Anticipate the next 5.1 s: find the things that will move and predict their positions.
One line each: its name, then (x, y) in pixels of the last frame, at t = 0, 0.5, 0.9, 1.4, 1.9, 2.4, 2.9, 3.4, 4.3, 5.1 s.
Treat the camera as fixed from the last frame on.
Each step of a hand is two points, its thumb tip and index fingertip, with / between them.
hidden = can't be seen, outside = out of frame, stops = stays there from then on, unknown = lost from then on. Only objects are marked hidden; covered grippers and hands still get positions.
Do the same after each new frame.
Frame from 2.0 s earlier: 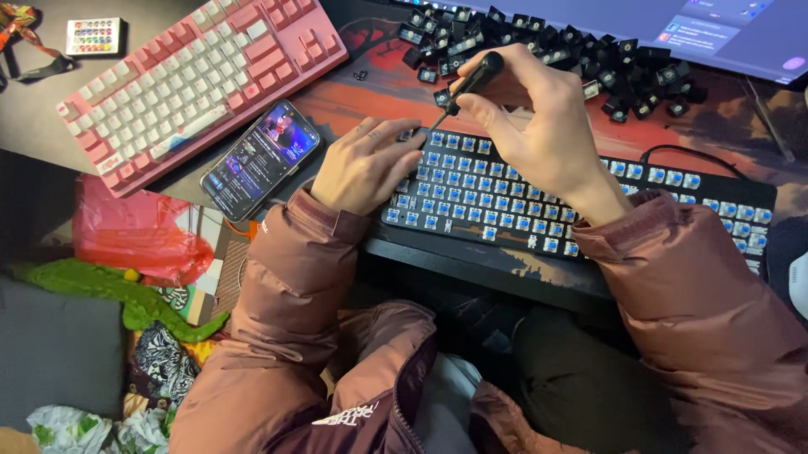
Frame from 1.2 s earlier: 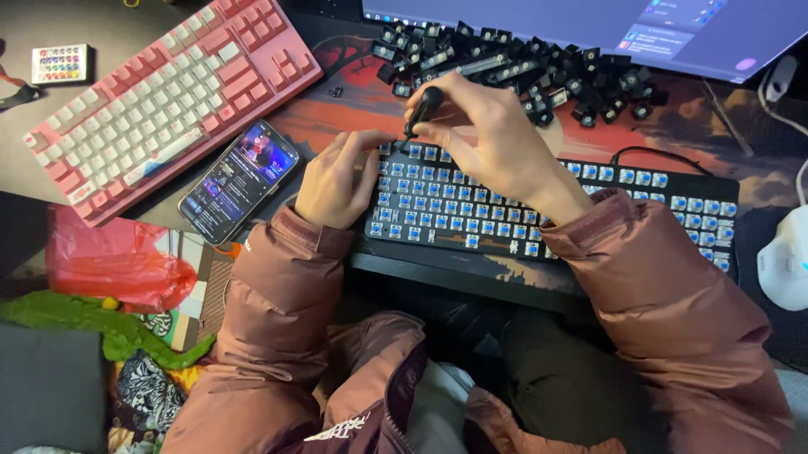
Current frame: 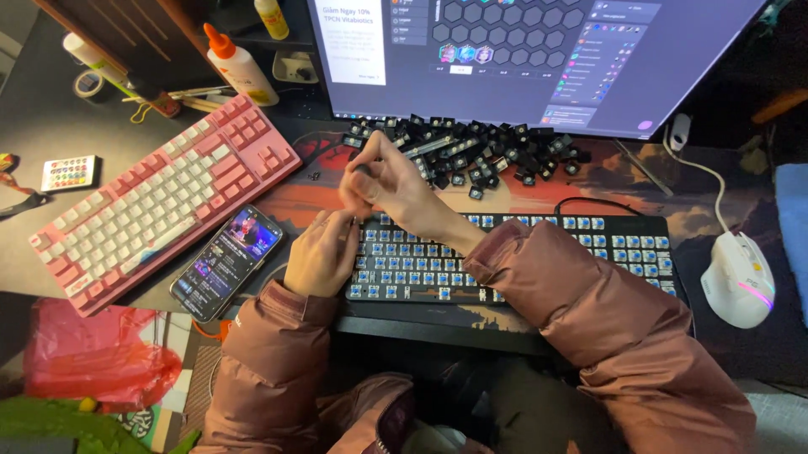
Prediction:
left hand: (354, 227)/(362, 210) (347, 230)/(361, 209) (344, 224)/(358, 206) (313, 173)/(312, 168) (319, 175)/(314, 171) (319, 176)/(313, 173) (331, 197)/(329, 194) (353, 224)/(351, 222) stops
right hand: (355, 172)/(351, 168) (377, 153)/(346, 174) (378, 150)/(344, 165) (389, 135)/(354, 179) (370, 152)/(332, 178) (361, 158)/(332, 172) (353, 169)/(341, 174) (356, 176)/(356, 176) (375, 159)/(353, 180) (372, 160)/(346, 181)

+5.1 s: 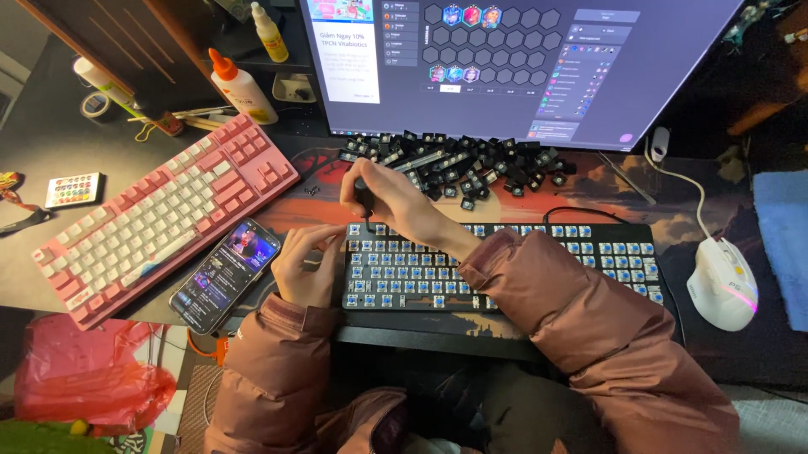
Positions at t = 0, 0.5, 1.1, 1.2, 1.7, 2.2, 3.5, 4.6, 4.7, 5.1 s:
black-handled screwdriver: (365, 202) (361, 201) (362, 200) (359, 203) (365, 204) (364, 199) (364, 197) (367, 236) (369, 241) (388, 241)
left hand: (346, 231)/(345, 228) (344, 229)/(344, 228) (345, 229)/(345, 227) (345, 230)/(345, 228) (346, 232)/(346, 228) (347, 232)/(348, 228) (346, 230)/(347, 226) (342, 247)/(335, 239) (338, 252)/(331, 242) (338, 255)/(326, 249)
right hand: (366, 168)/(342, 189) (350, 183)/(347, 190) (370, 165)/(342, 190) (351, 185)/(343, 190) (370, 168)/(347, 187) (369, 165)/(338, 199) (353, 187)/(354, 185) (326, 258)/(328, 253) (324, 266)/(332, 258) (339, 262)/(350, 260)

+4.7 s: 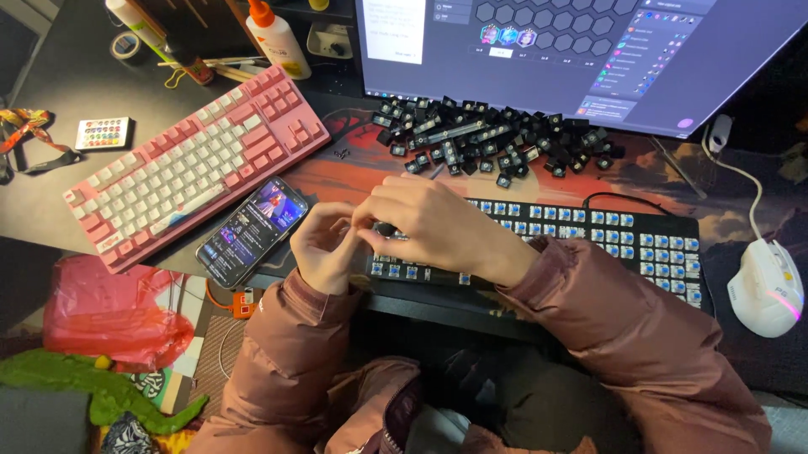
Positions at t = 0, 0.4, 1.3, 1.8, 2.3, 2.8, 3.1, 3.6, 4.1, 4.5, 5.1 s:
black-handled screwdriver: (404, 211) (425, 212) (475, 195) (482, 194) (489, 161) (481, 170) (480, 170) (477, 170) (468, 176) (472, 177) (480, 176)
left hand: (367, 220)/(359, 209) (366, 223)/(353, 215) (360, 200)/(368, 193) (369, 203)/(377, 196) (372, 203)/(385, 199) (372, 205)/(385, 205) stops
right hand: (357, 233)/(365, 226) (372, 230)/(383, 229) (463, 204)/(481, 215) (464, 215)/(477, 219) (484, 148)/(476, 160) (487, 140)/(480, 158) (485, 141)/(474, 157) (488, 143)/(463, 167) (481, 148)/(438, 164) (481, 147)/(453, 162) (475, 154)/(476, 166)

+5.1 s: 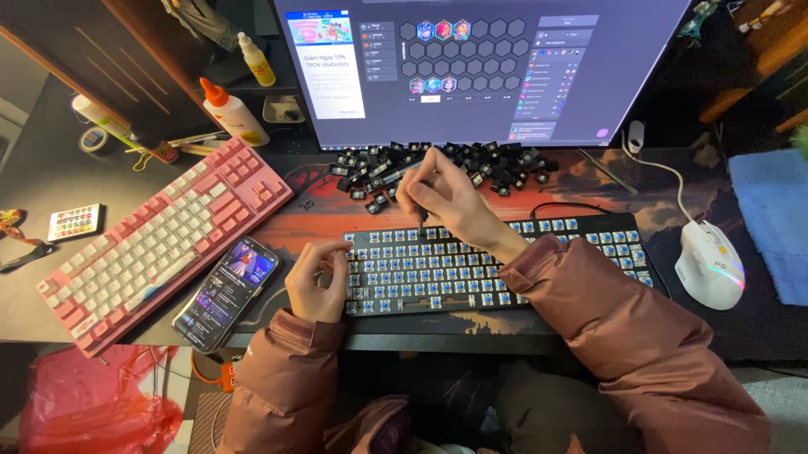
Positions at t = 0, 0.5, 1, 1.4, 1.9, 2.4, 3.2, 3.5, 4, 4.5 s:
left hand: (338, 248)/(350, 244) (337, 248)/(351, 245) (338, 247)/(351, 244) (339, 246)/(352, 243) (339, 247)/(352, 243) (335, 245)/(339, 240) (291, 201)/(293, 203) (291, 206)/(295, 205) (303, 229)/(305, 231) (336, 265)/(332, 273)
right hand: (413, 184)/(417, 194) (426, 175)/(412, 185) (423, 173)/(411, 193) (426, 166)/(409, 198) (416, 179)/(409, 190) (426, 162)/(406, 186) (419, 165)/(411, 172) (413, 167)/(403, 176) (410, 175)/(411, 172) (408, 176)/(408, 172)

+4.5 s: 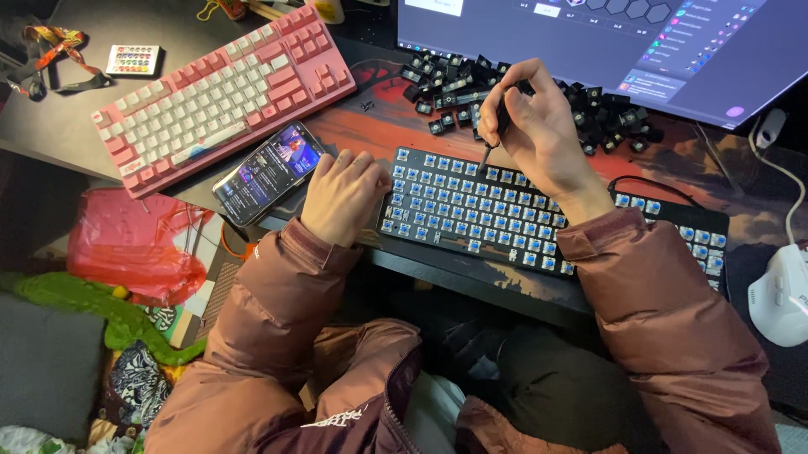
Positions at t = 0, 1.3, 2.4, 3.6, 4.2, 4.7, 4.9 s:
black-handled screwdriver: (497, 129) (508, 126) (501, 128) (390, 147) (387, 153) stops
left hand: (384, 179)/(377, 185) (392, 190)/(386, 187) (388, 188)/(385, 194) (385, 188)/(387, 189) (378, 169)/(381, 148) (398, 177)/(390, 142) (400, 174)/(386, 167)
right hand: (505, 93)/(504, 90) (501, 108)/(500, 101) (527, 95)/(486, 116) (387, 119)/(381, 134) (358, 164)/(375, 151) (372, 146)/(355, 135) (365, 171)/(370, 141)

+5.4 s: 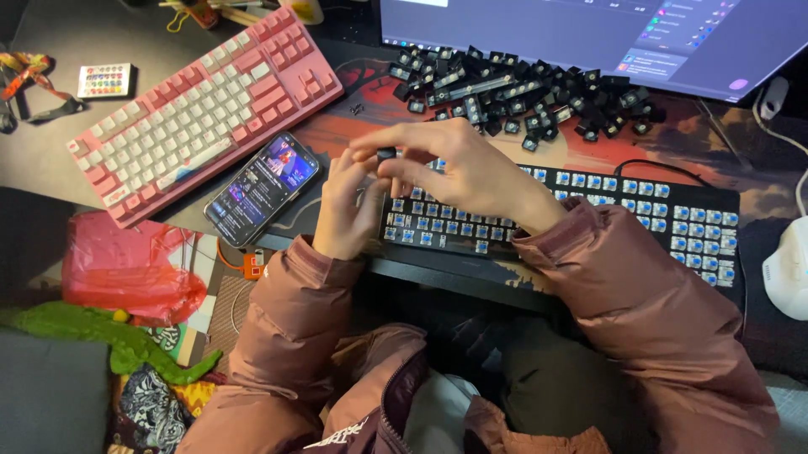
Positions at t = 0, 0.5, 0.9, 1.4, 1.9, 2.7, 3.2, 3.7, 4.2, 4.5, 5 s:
black-handled screwdriver: (388, 159) (387, 169) (391, 183) (399, 178) (391, 167) hidden hidden (531, 214) (565, 197) (591, 180) (571, 180)
left hand: (390, 176)/(385, 176) (404, 195)/(387, 167) (400, 189)/(387, 174) (395, 189)/(380, 164) (384, 179)/(383, 170) (349, 114)/(347, 108) (349, 111)/(345, 113) (471, 193)/(469, 184) (484, 181)/(489, 178) (412, 158)/(421, 164) (396, 169)/(404, 190)
right hand: (375, 171)/(359, 155) (376, 183)/(369, 158) (371, 198)/(375, 177) (378, 191)/(381, 169) (375, 183)/(364, 155) (469, 201)/(459, 187) (485, 216)/(468, 195) (478, 199)/(474, 184) (524, 184)/(522, 178) (569, 182)/(569, 175) (553, 179)/(559, 179)

